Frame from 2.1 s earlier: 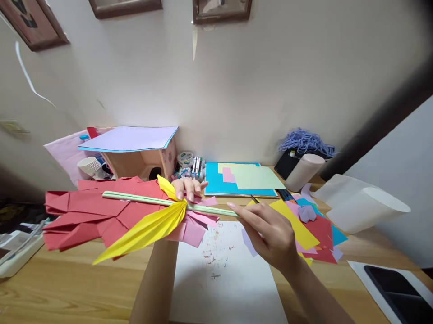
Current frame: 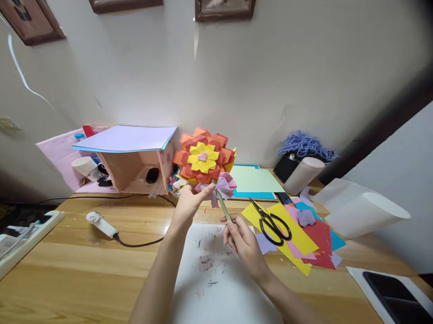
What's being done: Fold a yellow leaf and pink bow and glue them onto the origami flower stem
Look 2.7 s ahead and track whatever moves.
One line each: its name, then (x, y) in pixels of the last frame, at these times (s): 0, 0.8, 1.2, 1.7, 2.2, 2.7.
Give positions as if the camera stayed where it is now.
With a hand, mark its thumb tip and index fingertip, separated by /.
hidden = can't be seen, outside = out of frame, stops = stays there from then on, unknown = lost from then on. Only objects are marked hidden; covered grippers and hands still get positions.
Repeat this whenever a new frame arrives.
origami flower with green stem, yellow leaf and pink bow: (206, 167) (227, 184) (226, 178) (227, 169) (221, 180) hidden
right hand: (230, 222)/(224, 222) (231, 208)/(228, 209) (234, 210)/(229, 207) (238, 216)/(231, 214) (228, 231)/(222, 233) outside

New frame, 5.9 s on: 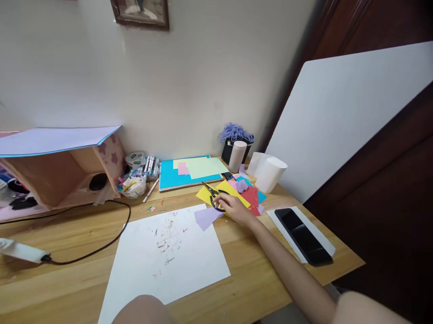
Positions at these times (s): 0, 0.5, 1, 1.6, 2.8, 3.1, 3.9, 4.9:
black scissors: (215, 197) (216, 198) (215, 199) (225, 192) (222, 195) (222, 196) (221, 199) (182, 216)
flat lavender paper scrap: (206, 217) (206, 217) (206, 217) (214, 213) (212, 203) (216, 199) (218, 204) (218, 204)
small folded purple paper piece: (242, 185) (242, 185) (242, 185) (242, 185) (242, 185) (242, 185) (242, 185) (162, 169)
right hand: (220, 202)/(215, 205) (223, 201)/(220, 204) (224, 203)/(223, 202) (227, 198)/(229, 196) (226, 201)/(228, 198) (226, 201)/(227, 198) (228, 202)/(226, 198) (170, 190)/(166, 174)

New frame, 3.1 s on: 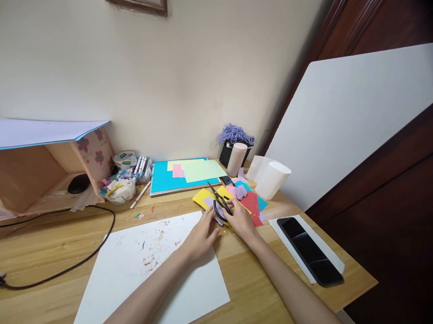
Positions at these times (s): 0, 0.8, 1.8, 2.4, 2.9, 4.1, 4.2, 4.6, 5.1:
black scissors: (221, 203) (219, 207) (218, 217) stops
flat lavender paper scrap: (213, 206) (218, 214) stops
small folded purple paper piece: (240, 192) (240, 192) (153, 172) (107, 195) hidden hidden hidden hidden hidden
left hand: (216, 227)/(218, 208) (209, 225)/(217, 221) (150, 227)/(157, 220) (153, 233)/(158, 220) (151, 228)/(155, 217) (152, 228)/(155, 217) stops
right hand: (225, 209)/(226, 205) (227, 209)/(225, 204) (161, 196)/(157, 177) (98, 205)/(113, 196) (150, 185)/(146, 185) (175, 189)/(173, 189) (174, 190)/(174, 189) (174, 189)/(173, 189) (177, 185)/(176, 188)

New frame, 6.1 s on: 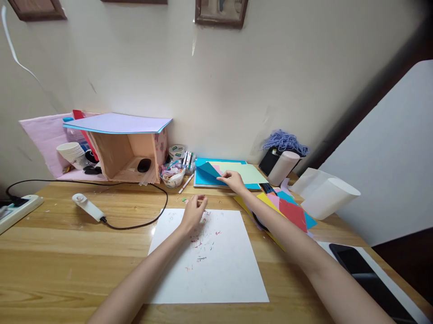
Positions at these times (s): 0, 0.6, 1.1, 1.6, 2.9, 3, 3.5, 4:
blue paper sheet: (210, 174) (214, 176) (217, 169) (209, 129) (209, 141) (208, 163) (218, 213) (218, 223)
left hand: (207, 197)/(207, 197) (216, 177)/(219, 183) (206, 154)/(208, 155) (202, 131)/(203, 126) (178, 146)/(177, 153) (177, 163)/(172, 171) (201, 219)/(194, 217) (200, 224)/(193, 217)
right hand: (217, 177)/(221, 180) (231, 186)/(225, 181) (236, 173)/(231, 168) (226, 182)/(225, 173) (243, 180)/(238, 181) (245, 180)/(240, 186) (258, 217)/(253, 214) (251, 228)/(245, 216)

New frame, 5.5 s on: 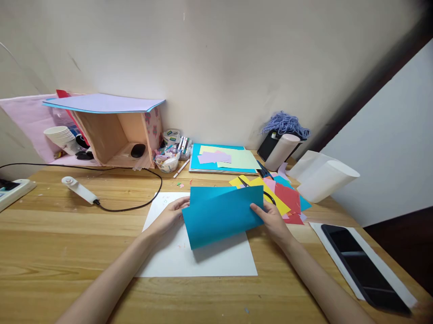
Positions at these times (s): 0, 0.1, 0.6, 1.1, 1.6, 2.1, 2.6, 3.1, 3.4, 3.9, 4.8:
blue paper sheet: (222, 214) (220, 215) (219, 212) (217, 209) (218, 214) (219, 215) (218, 215) (218, 215) (218, 215) (215, 215) (208, 178)
left hand: (194, 207)/(199, 199) (192, 201)/(199, 200) (198, 207)/(197, 202) (192, 202)/(193, 201) (192, 202)/(194, 205) (191, 202)/(193, 209) (191, 203)/(192, 208) (192, 202)/(192, 207) (192, 202)/(192, 208) (229, 183)/(225, 180) (192, 141)/(187, 157)
right hand: (251, 203)/(245, 195) (246, 204)/(241, 196) (243, 203)/(240, 199) (241, 189)/(243, 191) (242, 196)/(248, 197) (245, 195)/(250, 194) (245, 196)/(249, 193) (247, 195)/(249, 196) (247, 195)/(250, 196) (240, 180)/(242, 181) (226, 158)/(228, 146)

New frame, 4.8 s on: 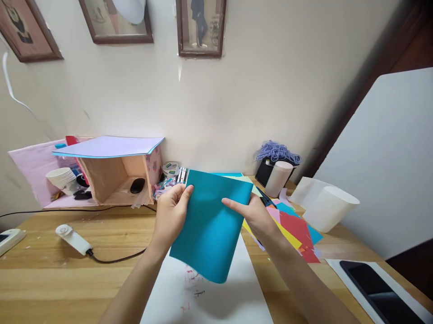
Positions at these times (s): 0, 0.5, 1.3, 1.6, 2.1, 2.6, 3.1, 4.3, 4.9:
blue paper sheet: (211, 223) (209, 227) (213, 226) (211, 227) (222, 216) (216, 208) (219, 196) (211, 180) (207, 176)
left hand: (193, 188)/(189, 202) (187, 188)/(186, 199) (191, 190)/(189, 202) (189, 188)/(184, 202) (210, 203)/(211, 205) (203, 195)/(199, 205) (205, 201)/(206, 204) (194, 191)/(194, 194) (191, 188)/(190, 194)
right hand: (227, 200)/(227, 184) (239, 196)/(234, 185) (255, 183)/(246, 183) (237, 193)/(230, 193) (242, 189)/(238, 187) (236, 192)/(233, 199) (239, 191)/(239, 199) (225, 201)/(232, 212) (220, 212)/(230, 219)

